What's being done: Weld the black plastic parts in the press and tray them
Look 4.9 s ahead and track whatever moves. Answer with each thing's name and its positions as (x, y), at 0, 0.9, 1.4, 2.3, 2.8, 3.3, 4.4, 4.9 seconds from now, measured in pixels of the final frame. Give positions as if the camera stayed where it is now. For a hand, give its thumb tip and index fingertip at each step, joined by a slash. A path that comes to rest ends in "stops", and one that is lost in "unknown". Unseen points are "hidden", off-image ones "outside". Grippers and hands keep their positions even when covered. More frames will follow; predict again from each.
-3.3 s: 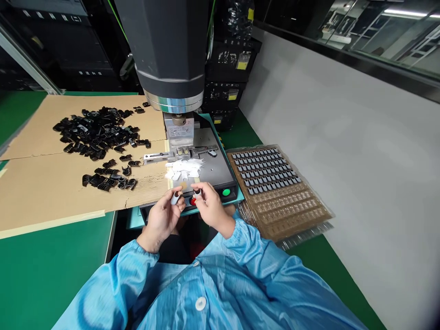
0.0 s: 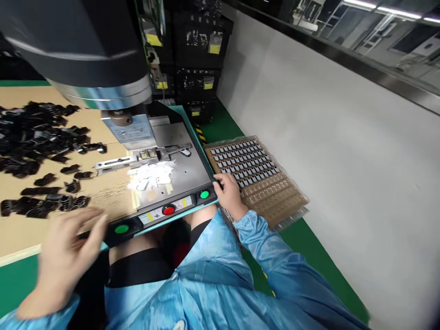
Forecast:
curved black plastic part: hidden hidden hidden hidden hidden (92, 176) (178, 162) (153, 153)
curved black plastic part: hidden hidden hidden hidden (71, 184) (73, 165) (146, 155) (145, 154)
right hand: (217, 183)/(214, 177) (169, 178)/(167, 176) (172, 165)/(166, 161) (161, 160)/(149, 152) (119, 171)/(112, 164) (101, 176)/(83, 172) (178, 164)/(175, 159) (154, 160)/(151, 150)

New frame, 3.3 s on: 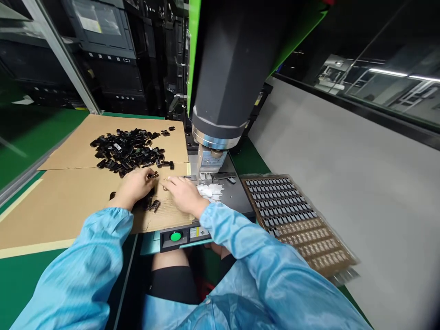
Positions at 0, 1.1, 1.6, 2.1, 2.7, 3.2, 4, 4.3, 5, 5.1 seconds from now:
curved black plastic part: (165, 188) (226, 190) (207, 179) (211, 179) (209, 177) (212, 178) (217, 179) (211, 178) (215, 209) (216, 214)
curved black plastic part: (151, 177) (202, 179) (202, 178) (205, 178) (204, 177) (199, 179) (192, 182) (204, 178) (211, 211) (212, 216)
left hand: (155, 179)/(155, 175) (203, 184)/(202, 178) (201, 185)/(202, 178) (204, 185)/(202, 176) (177, 231)/(184, 211) (201, 213)/(189, 193) (202, 185)/(192, 173) (209, 181)/(201, 173) (217, 218)/(209, 208) (218, 224)/(209, 213)
right hand: (174, 190)/(164, 184) (228, 192)/(226, 187) (210, 184)/(208, 176) (217, 186)/(212, 175) (249, 223)/(243, 206) (216, 208)/(222, 187) (213, 182)/(216, 169) (208, 179)/(211, 169) (216, 216)/(214, 204) (217, 220)/(215, 208)

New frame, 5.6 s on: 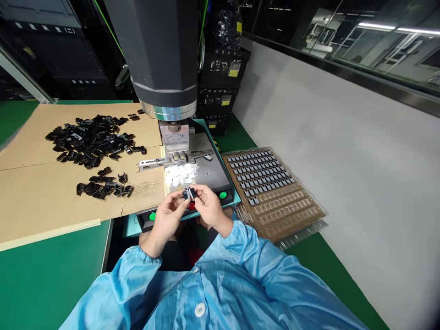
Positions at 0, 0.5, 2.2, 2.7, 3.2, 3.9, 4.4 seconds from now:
curved black plastic part: (192, 192) (197, 190) (259, 213) (256, 210) stops
curved black plastic part: (186, 194) (182, 197) hidden (262, 210) stops
left hand: (190, 201)/(185, 192) (181, 197)/(182, 190) unknown
right hand: (194, 199)/(191, 188) (197, 191)/(195, 182) (259, 215)/(261, 211) (261, 212)/(261, 207) (259, 206)/(260, 200) (196, 178)/(194, 178) (196, 177)/(195, 177)

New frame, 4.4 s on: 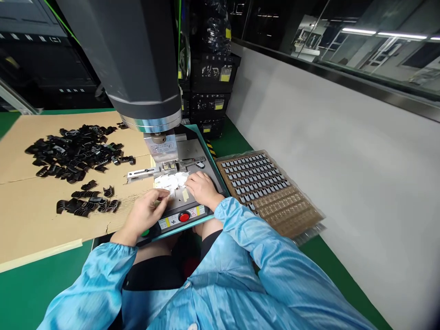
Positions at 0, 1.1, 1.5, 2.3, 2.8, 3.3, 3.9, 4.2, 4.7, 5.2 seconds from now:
curved black plastic part: hidden hidden hidden (115, 201) (125, 192) (125, 188) (180, 168) (172, 164) stops
curved black plastic part: hidden hidden hidden hidden hidden (79, 193) (139, 201) (140, 198) (166, 167) (166, 164)
curved black plastic part: hidden hidden hidden (88, 193) (74, 206) (72, 208) (69, 211) stops
left hand: (168, 198)/(167, 197) (165, 173)/(169, 169) (166, 180)/(166, 167) (94, 192)/(86, 184) (82, 202)/(79, 194) (77, 185)/(77, 186) (140, 209)/(144, 200) (140, 202)/(141, 197) (169, 169)/(167, 164) (148, 219)/(147, 200)
right hand: (187, 186)/(186, 187) (179, 170)/(171, 164) (180, 171)/(170, 164) (122, 201)/(117, 201) (136, 194)/(126, 195) (133, 197)/(128, 195) (181, 170)/(174, 165) (174, 168)/(172, 163) (179, 171)/(171, 163) (207, 192)/(201, 177)

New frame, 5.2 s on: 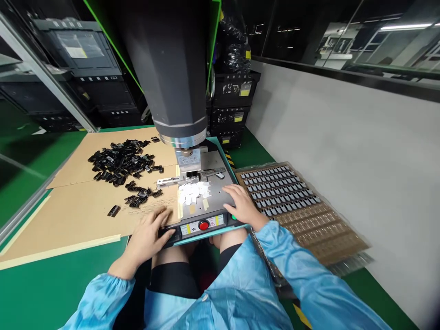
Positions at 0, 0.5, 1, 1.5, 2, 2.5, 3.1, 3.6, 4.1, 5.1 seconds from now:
curved black plastic part: (195, 174) (195, 174) (195, 174) (195, 174) (195, 174) (195, 174) (195, 174) (197, 172) (196, 202) (199, 217)
curved black plastic part: (189, 175) (189, 175) (189, 175) (189, 175) (189, 175) (189, 175) (189, 175) (189, 173) (189, 205) (188, 221)
curved black plastic part: (113, 211) (113, 211) (119, 208) (124, 204) (132, 204) (139, 196) (138, 197) (123, 210) stops
left hand: (171, 224)/(171, 206) (149, 222)/(148, 211) (117, 209)/(115, 207) (127, 208)/(130, 201) (139, 201)/(133, 200) (146, 195)/(142, 192) (151, 192)/(144, 190) (194, 175)/(191, 173) (192, 212)/(186, 204) (185, 220)/(189, 210)
right hand: (226, 204)/(220, 188) (230, 206)/(225, 196) (211, 189)/(209, 184) (213, 190)/(210, 185) (213, 190)/(210, 186) (214, 190)/(211, 186) (211, 185)/(209, 180) (194, 174)/(195, 171) (196, 209)/(195, 199) (200, 216)/(198, 207)

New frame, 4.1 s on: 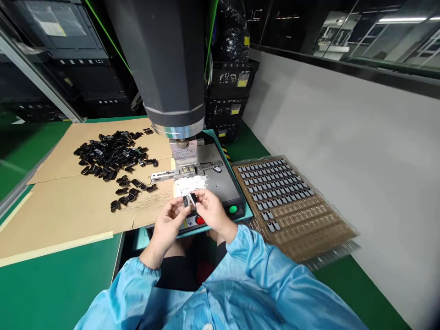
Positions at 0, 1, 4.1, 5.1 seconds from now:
curved black plastic part: (193, 197) (197, 212) hidden hidden
curved black plastic part: (186, 200) (185, 216) hidden hidden
left hand: (189, 207)/(183, 199) (182, 216)/(186, 205) (158, 212)/(160, 203) (193, 192)/(190, 189)
right hand: (193, 204)/(192, 194) (197, 211)/(195, 202) (246, 195)/(243, 190) (212, 189)/(207, 183)

